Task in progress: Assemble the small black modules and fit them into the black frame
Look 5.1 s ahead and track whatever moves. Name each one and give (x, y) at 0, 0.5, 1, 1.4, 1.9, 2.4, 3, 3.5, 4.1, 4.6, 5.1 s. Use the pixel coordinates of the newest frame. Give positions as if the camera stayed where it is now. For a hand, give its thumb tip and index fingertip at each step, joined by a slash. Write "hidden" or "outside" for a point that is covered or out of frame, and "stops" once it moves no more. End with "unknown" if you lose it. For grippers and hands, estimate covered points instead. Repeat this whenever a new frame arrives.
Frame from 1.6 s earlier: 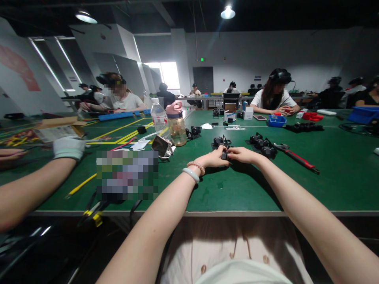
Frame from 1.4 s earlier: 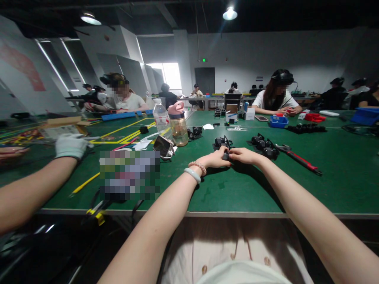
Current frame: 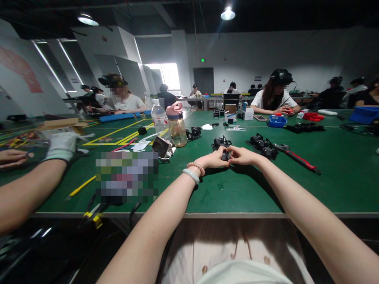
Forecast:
red-handled adjustable wrench: (297, 159) (297, 159) (297, 159) (297, 159) (297, 159) (297, 159) (297, 159) (289, 152) (288, 151) (289, 148) (290, 138)
right hand: (230, 162)/(227, 155) (230, 161)/(227, 155) (229, 159)/(227, 157) (229, 157)/(225, 156) (229, 157)/(226, 157) (229, 157)/(227, 158) (237, 142)/(234, 139) (283, 140)/(292, 139) (285, 154)/(289, 153) (285, 154)/(292, 152) (287, 142)/(292, 140)

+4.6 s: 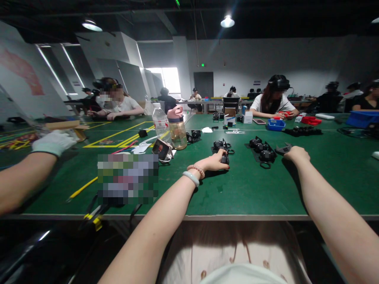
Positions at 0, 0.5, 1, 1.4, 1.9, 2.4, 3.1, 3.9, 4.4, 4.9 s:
small black module with ring nut: (224, 159) (225, 159) (221, 151) (224, 149) (226, 151) (226, 154) (226, 154) (223, 148) (222, 146) (221, 145)
red-handled adjustable wrench: (288, 151) (289, 141) (274, 139) (256, 147) (247, 155) (246, 156) (245, 157) (240, 157) stops
left hand: (229, 169)/(227, 154) (229, 169)/(227, 154) (226, 156)/(223, 144) (223, 153)/(228, 144) (225, 151)/(233, 145) (224, 148)/(235, 146) (224, 149)/(234, 147) (220, 147)/(226, 140) (221, 149)/(224, 139) (219, 145)/(223, 138)
right hand: (284, 157)/(291, 155) (286, 145)/(290, 144) (272, 143)/(272, 139) (258, 152)/(257, 148) (251, 157)/(250, 155) (250, 160)/(249, 157) (249, 161)/(248, 159) (242, 162)/(242, 162) (241, 163)/(240, 163) (244, 160)/(243, 160)

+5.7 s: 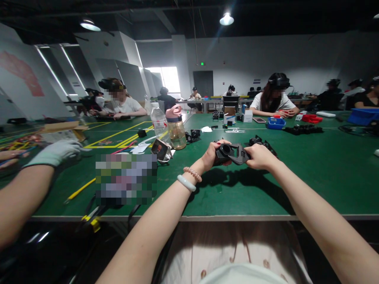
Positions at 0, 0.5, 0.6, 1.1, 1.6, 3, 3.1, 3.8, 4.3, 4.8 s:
left hand: (220, 143)/(233, 147) (219, 145)/(230, 145) (219, 145)/(229, 144) (218, 147)/(224, 140) (219, 148)/(222, 139) unknown
right hand: (248, 160)/(247, 159) (246, 161)/(245, 160) (246, 161)/(244, 161) (242, 162)/(240, 162) (240, 163)/(239, 163) (246, 157)/(247, 155) (248, 156)/(248, 154) (247, 160)/(246, 158) (244, 161)/(243, 160) (240, 162)/(240, 161)

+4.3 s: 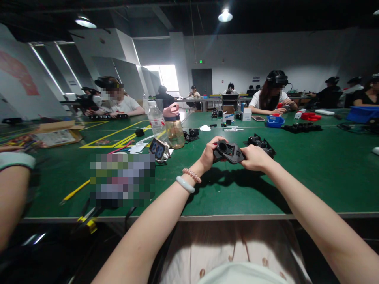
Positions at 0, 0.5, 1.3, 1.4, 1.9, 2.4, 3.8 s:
left hand: (216, 144)/(226, 143) (214, 145)/(223, 141) (215, 146)/(219, 138) (215, 145)/(219, 138) (211, 139)/(220, 136) (217, 143)/(229, 144) (216, 146)/(222, 139)
right hand: (242, 160)/(242, 159) (238, 161)/(239, 161) (235, 162)/(236, 163) (235, 162)/(235, 162) (242, 158)/(242, 156) (246, 158)/(245, 156) (240, 162)/(238, 160)

